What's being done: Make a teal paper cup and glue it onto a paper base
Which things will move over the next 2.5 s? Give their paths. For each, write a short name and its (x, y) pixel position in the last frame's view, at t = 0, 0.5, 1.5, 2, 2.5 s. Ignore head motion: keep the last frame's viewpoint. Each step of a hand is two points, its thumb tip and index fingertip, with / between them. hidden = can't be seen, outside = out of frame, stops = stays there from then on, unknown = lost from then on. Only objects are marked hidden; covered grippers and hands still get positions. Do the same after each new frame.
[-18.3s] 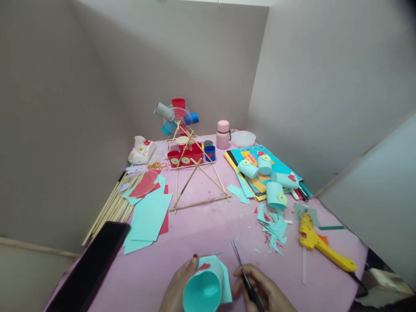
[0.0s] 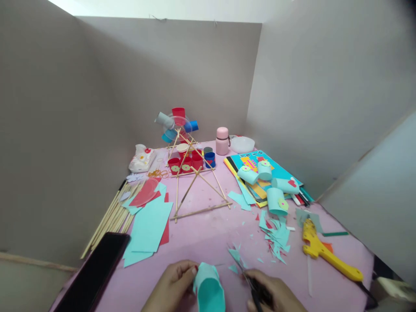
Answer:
teal paper cup: (209, 289) (211, 283) (211, 283) (204, 282) (192, 299)
black-handled scissors: (252, 284) (253, 281) (260, 272) (253, 272) (242, 276)
left hand: (203, 265)/(204, 283) (221, 276)/(226, 257) (231, 247)/(234, 255) (192, 270)/(193, 258) (187, 273)/(192, 276)
right hand: (245, 308)/(238, 282) (264, 288)/(245, 262) (265, 284)/(256, 256) (248, 279)/(240, 276) (236, 282)/(231, 278)

